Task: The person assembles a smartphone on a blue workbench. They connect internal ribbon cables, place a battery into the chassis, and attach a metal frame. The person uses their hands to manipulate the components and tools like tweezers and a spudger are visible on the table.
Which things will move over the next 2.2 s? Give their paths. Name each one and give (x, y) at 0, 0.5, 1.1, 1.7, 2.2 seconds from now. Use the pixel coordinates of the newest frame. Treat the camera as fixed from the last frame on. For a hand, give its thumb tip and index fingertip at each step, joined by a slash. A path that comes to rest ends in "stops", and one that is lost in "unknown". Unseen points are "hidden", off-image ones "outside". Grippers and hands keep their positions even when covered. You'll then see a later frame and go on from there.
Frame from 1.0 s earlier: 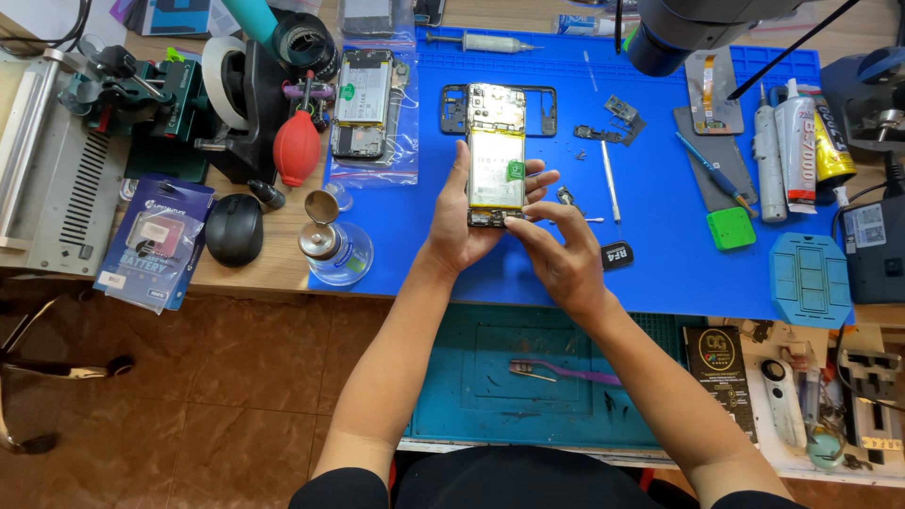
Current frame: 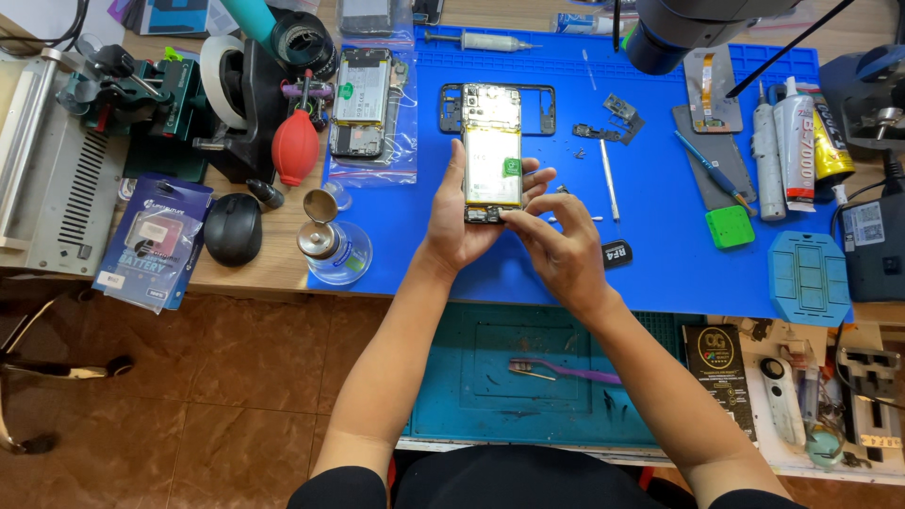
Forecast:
opened smartphone with exposed battery: (492, 154) (482, 148) (466, 143) (467, 139) (538, 204)
left hand: (453, 151)/(517, 152) (468, 151)/(507, 131) (493, 163)/(494, 126) (494, 169)/(490, 126) (506, 171)/(548, 177)
right hand: (517, 227)/(507, 220) (524, 214)/(532, 193) (524, 205)/(524, 202) (521, 198)/(520, 184) (595, 165)/(585, 154)

